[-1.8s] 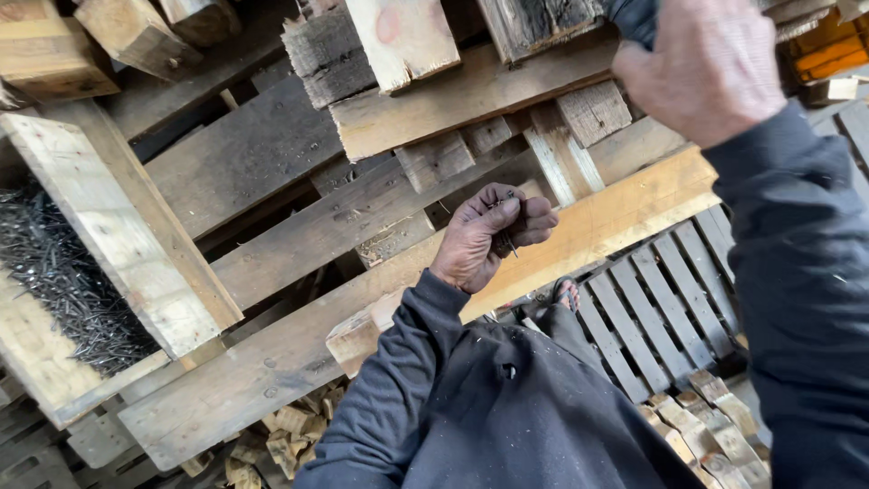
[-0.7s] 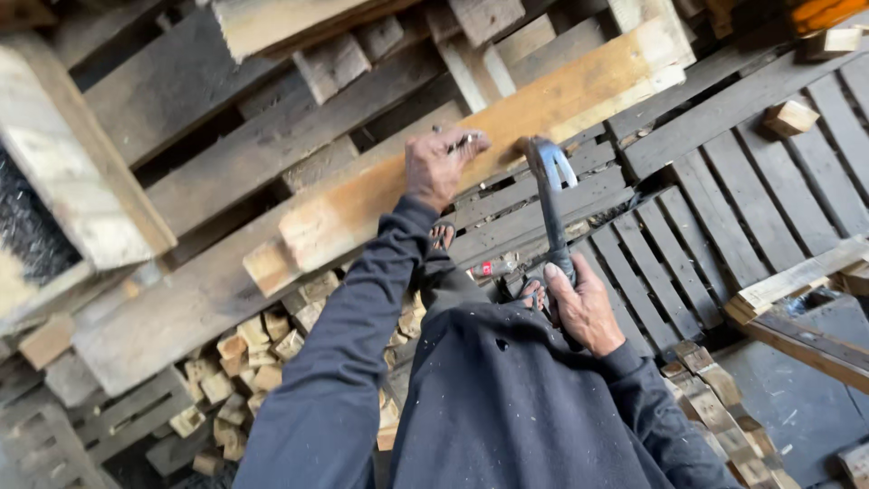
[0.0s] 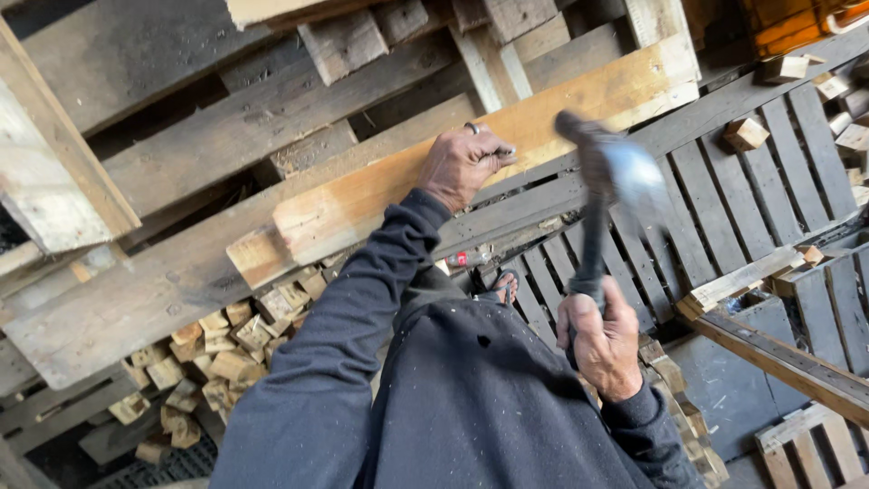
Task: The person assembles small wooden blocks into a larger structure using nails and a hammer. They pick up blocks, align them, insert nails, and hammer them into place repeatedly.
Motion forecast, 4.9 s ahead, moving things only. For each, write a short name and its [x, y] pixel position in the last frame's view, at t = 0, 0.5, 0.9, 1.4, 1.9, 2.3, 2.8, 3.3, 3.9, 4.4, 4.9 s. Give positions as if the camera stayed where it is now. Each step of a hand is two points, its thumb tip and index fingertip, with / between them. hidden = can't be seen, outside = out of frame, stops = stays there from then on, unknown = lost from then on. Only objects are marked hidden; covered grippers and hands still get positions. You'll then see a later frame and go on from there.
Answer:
claw hammer: [595, 234] [825, 371] [695, 203] [700, 194] [659, 193] [560, 218] [564, 215] [554, 218] [563, 233] [564, 258] [729, 334]
handful of nails: [489, 141] [447, 105] [439, 102] [434, 101] [429, 101] [424, 101] [422, 100] [426, 101] [435, 134] [453, 145] [407, 117]
left hand: [511, 162]/[509, 150] [455, 97]/[458, 110] [445, 95]/[448, 102] [437, 89]/[438, 93] [430, 89]/[431, 97] [429, 85]/[430, 97] [431, 83]/[432, 93] [436, 82]/[436, 97] [467, 131]/[463, 133] [481, 164]/[480, 153] [417, 111]/[415, 90]
right hand: [576, 296]/[568, 291] [750, 375]/[689, 326] [663, 274]/[635, 278] [663, 260]/[645, 273] [652, 256]/[640, 257] [559, 253]/[559, 257] [559, 249]/[564, 259] [556, 256]/[556, 271] [539, 287]/[537, 284] [540, 311]/[536, 302] [621, 329]/[585, 292]

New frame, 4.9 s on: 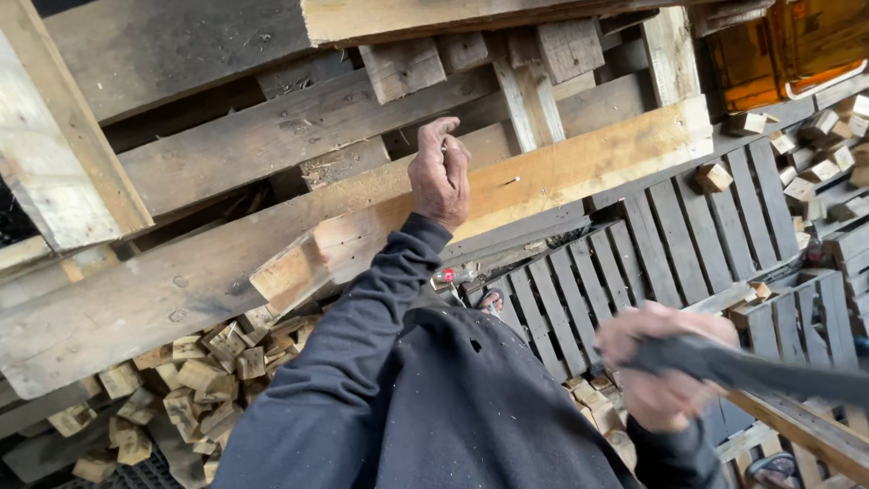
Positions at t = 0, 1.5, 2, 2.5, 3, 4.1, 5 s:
claw hammer: [774, 376] [818, 375] [560, 204] hidden hidden hidden hidden
handful of nails: [445, 144] hidden hidden hidden hidden [317, 232] hidden
orange-tan wooden block: [289, 273] [289, 273] [289, 273] [289, 273] [292, 255] hidden hidden
left hand: [455, 139]/[456, 120] [444, 123]/[443, 113] [444, 106]/[445, 103] [292, 287]/[220, 257] [319, 273]/[268, 231] [335, 226]/[316, 213] [340, 243]/[328, 204]
right hand: [672, 366]/[628, 328] [767, 365]/[721, 346] [568, 253]/[560, 265] [543, 97]/[543, 89] [477, 219]/[471, 214] [380, 229]/[378, 194] [376, 236]/[368, 199]

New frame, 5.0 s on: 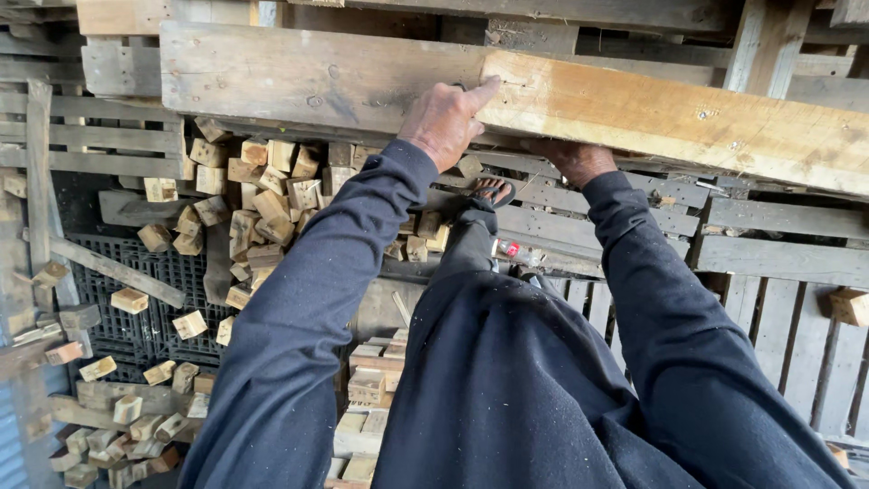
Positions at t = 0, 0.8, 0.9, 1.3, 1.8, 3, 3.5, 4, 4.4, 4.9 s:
claw hammer: hidden hidden hidden outside outside [599, 186] [614, 150] [641, 118] [624, 127] [620, 121]
long orange-tan plank: [703, 125] [722, 114] stops
handful of nails: hidden hidden hidden [526, 76] [536, 123] [498, 64] [496, 72] [476, 65] hidden hidden
left hand: [480, 128]/[494, 82] [471, 125]/[455, 79] [418, 104]/[423, 103] [517, 61]/[543, 38] [529, 85]/[541, 85] [528, 64]/[527, 61] [526, 73]/[519, 73] [504, 56]/[510, 49] [468, 50]/[469, 58] [460, 44]/[459, 55]
right hand: [512, 143]/[524, 105] [527, 175]/[554, 131] [537, 226]/[549, 171] outside outside/[860, 48] [595, 248]/[590, 253] [599, 225]/[599, 225] [631, 207]/[623, 202] [650, 189]/[649, 201] [660, 169]/[658, 180]

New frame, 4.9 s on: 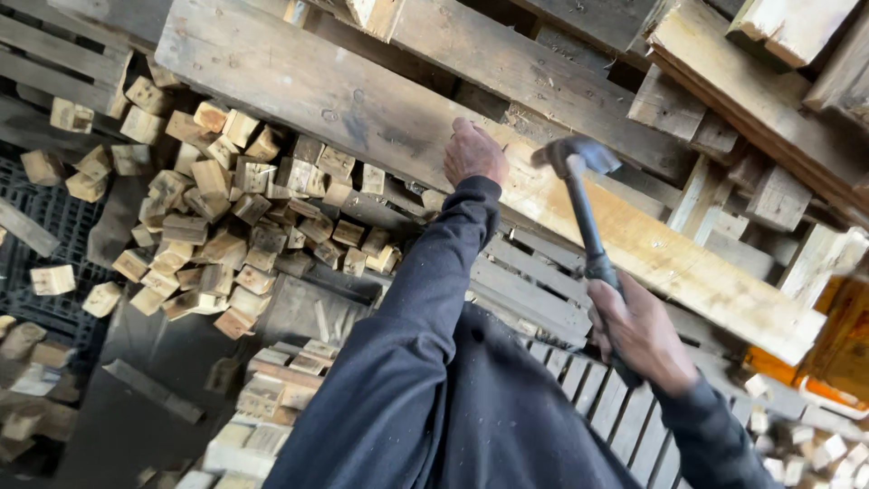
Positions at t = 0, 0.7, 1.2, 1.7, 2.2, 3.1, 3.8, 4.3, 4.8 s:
claw hammer: [591, 238] [624, 233] [649, 230] [611, 263] [572, 289] [643, 311] [795, 468] [792, 457] [790, 446]
handful of nails: hidden hidden hidden [467, 111] [512, 190] [495, 187] [502, 128] stops
left hand: [476, 121]/[470, 127] [470, 114]/[463, 123] [470, 115]/[462, 116] [477, 96]/[468, 89] [533, 197]/[533, 187] [527, 175]/[528, 161] [534, 115]/[512, 141] [515, 112]/[509, 135] [510, 114]/[511, 138]
right hand: [612, 287]/[606, 291] [784, 339]/[759, 320] [613, 292]/[615, 285] [583, 320]/[579, 317] [555, 336]/[552, 332] [630, 357]/[601, 345] [694, 373]/[667, 348] [692, 380]/[671, 356] [739, 386]/[702, 364]

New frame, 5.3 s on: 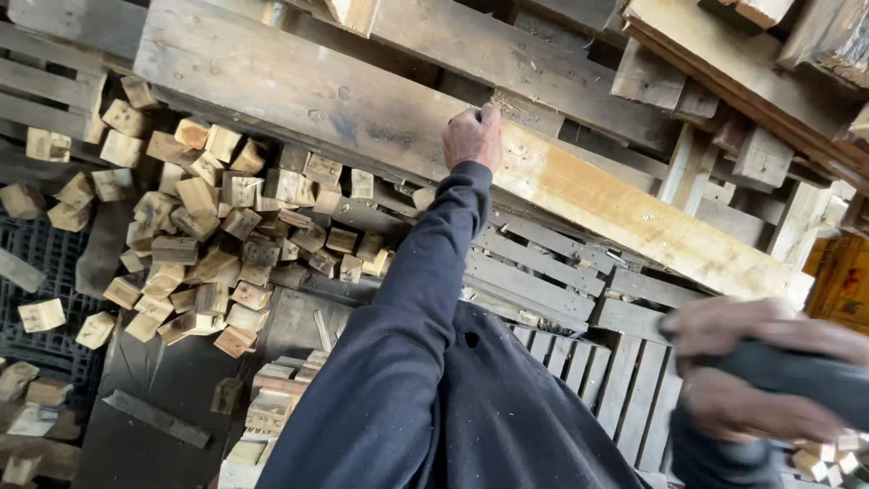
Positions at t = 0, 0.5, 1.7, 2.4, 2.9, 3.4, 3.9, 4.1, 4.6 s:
claw hammer: [801, 378] [555, 239] [581, 112] stops
long orange-tan plank: [646, 223] [646, 223] [652, 283] [630, 399] outside outside outside outside outside
left hand: [490, 100]/[489, 124] [484, 108]/[477, 119] [578, 239]/[574, 218] [591, 353]/[589, 339] [608, 466]/[588, 450] outside outside outside outside
right hand: [766, 401]/[721, 316] [553, 281]/[549, 287] [578, 319]/[582, 309] [591, 411]/[548, 383] outside/[566, 463] outside outside outside outside/[518, 483]

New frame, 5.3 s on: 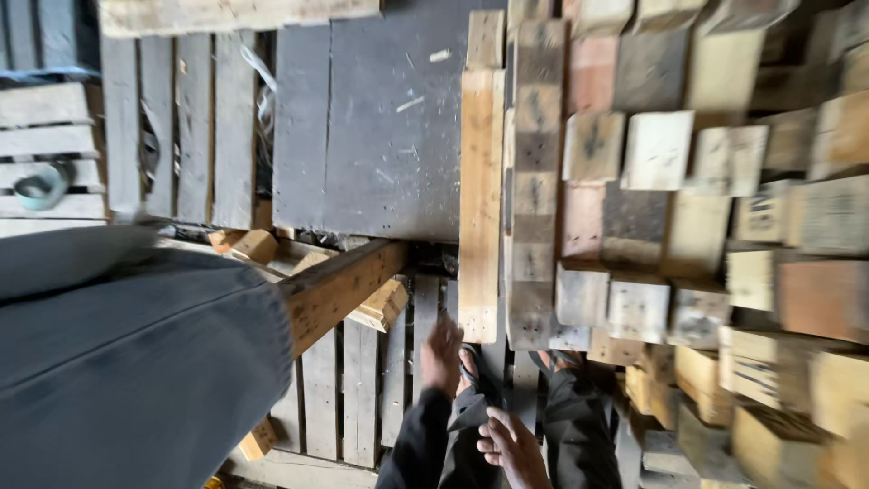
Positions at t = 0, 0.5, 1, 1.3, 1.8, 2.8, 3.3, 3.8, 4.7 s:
left hand: [463, 318]/[447, 300] [491, 452]/[494, 417] outside outside outside outside outside outside outside
right hand: [485, 401]/[480, 393] [472, 456]/[462, 422] outside outside outside outside outside outside outside

